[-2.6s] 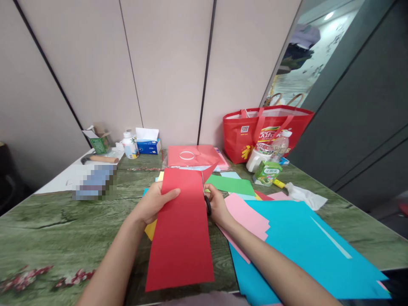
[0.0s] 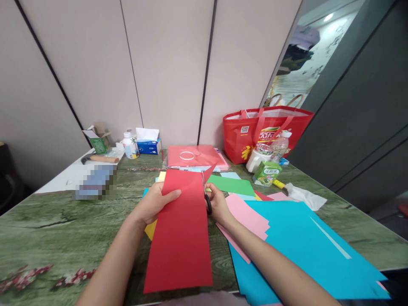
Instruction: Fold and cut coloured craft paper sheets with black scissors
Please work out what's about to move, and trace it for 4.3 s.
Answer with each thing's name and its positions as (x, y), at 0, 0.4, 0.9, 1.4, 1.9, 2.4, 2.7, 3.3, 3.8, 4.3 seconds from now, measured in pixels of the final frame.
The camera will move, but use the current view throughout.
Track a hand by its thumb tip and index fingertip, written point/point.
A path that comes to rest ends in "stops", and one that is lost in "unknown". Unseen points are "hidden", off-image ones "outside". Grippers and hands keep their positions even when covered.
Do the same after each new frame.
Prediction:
red paper sheet: (180, 224) (181, 223) (180, 223) (180, 224) (180, 224) (180, 224) (180, 223) (182, 217) (172, 186) (182, 178)
black scissors: (206, 197) (206, 197) (206, 197) (206, 197) (206, 197) (206, 197) (206, 197) (208, 193) (208, 195) (221, 183)
red paper offcut: (208, 173) (208, 173) (208, 173) (208, 174) (208, 174) (208, 174) (208, 174) (219, 194) stops
left hand: (186, 192)/(184, 191) (186, 192)/(184, 191) (186, 193)/(184, 192) (186, 193)/(184, 193) (185, 192)/(184, 192) (185, 193)/(184, 191) (186, 193)/(184, 192) (184, 190)/(183, 191) (165, 171)/(164, 171) (181, 185)/(178, 177)
right hand: (196, 198)/(203, 192) (196, 198)/(204, 192) (195, 198)/(204, 192) (195, 200)/(203, 192) (196, 198)/(203, 192) (196, 198)/(203, 193) (196, 198)/(203, 193) (197, 193)/(204, 191) (195, 200)/(201, 188) (211, 180)/(218, 175)

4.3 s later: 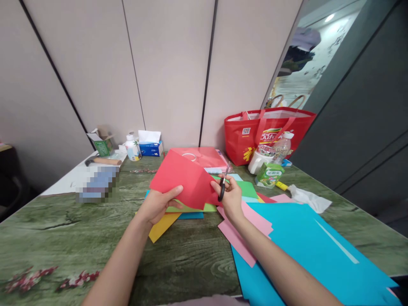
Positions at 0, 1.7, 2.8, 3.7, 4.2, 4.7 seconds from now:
black scissors: (223, 185) (199, 212) stops
left hand: (183, 187)/(180, 179) (180, 184)/(179, 185) (181, 183)/(184, 190) (182, 183)/(185, 184) (182, 182)/(185, 187) (182, 184)/(181, 188)
right hand: (213, 181)/(220, 177) (187, 217)/(188, 207) (187, 218)/(191, 209) (187, 219)/(190, 210) (187, 217)/(190, 211) (186, 216)/(187, 205)

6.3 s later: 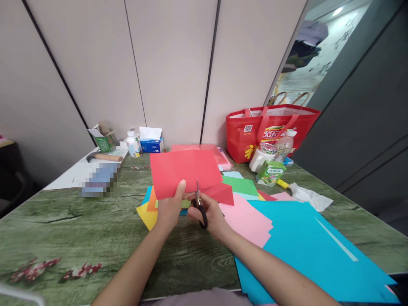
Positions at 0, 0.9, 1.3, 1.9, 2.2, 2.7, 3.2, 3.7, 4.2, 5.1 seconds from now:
right hand: (188, 212)/(189, 202) (188, 209)/(187, 200) (188, 209)/(188, 200) (188, 209)/(188, 201) (189, 208)/(195, 202) (190, 207)/(196, 202) (190, 207)/(197, 204) (190, 208)/(196, 200) (190, 208)/(199, 203) (191, 205)/(200, 206)

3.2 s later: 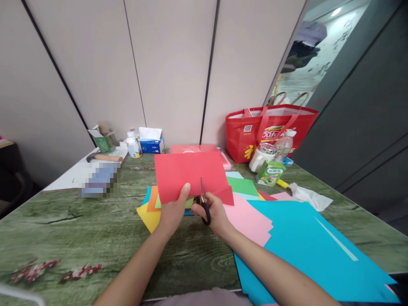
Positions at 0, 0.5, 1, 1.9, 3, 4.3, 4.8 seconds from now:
red paper sheet: (191, 176) (192, 176) (192, 176) (192, 176) (195, 178) (171, 168) (198, 206)
black scissors: (203, 202) (204, 202) (203, 202) (204, 202) (206, 202) (208, 203) (221, 190)
left hand: (186, 184)/(181, 178) (187, 185)/(182, 179) (187, 185)/(182, 180) (186, 185)/(184, 181) (189, 187)/(186, 182) (167, 173)/(167, 179) (194, 189)/(195, 191)
right hand: (190, 207)/(197, 204) (190, 209)/(196, 200) (190, 208)/(199, 203) (191, 205)/(200, 206) (193, 203)/(198, 212) (196, 207)/(193, 200) (207, 191)/(204, 184)

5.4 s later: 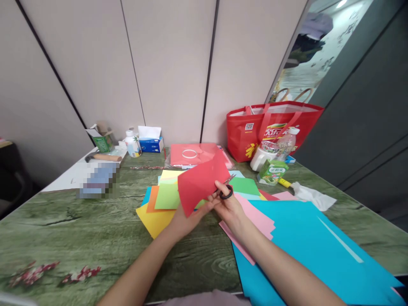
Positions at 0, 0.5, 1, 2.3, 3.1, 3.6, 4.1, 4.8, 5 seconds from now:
red paper sheet: (203, 183) (177, 171) (173, 171) (179, 173) stops
black scissors: (226, 190) (202, 209) (197, 212) (199, 208) stops
left hand: (212, 203)/(208, 189) (176, 174)/(177, 172) (177, 177)/(182, 181) (180, 180)/(191, 192) stops
right hand: (215, 182)/(220, 183) (191, 215)/(191, 202) (187, 222)/(187, 211) (188, 216)/(191, 206) (187, 218)/(188, 206) (186, 218)/(190, 206) (186, 218)/(190, 207) (187, 212)/(191, 208) (187, 213)/(191, 207)

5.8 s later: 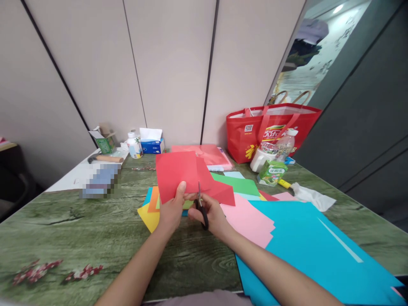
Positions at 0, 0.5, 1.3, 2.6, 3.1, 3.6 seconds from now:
right hand: (188, 215)/(191, 203) (188, 212)/(190, 201) (190, 208)/(193, 203) stops

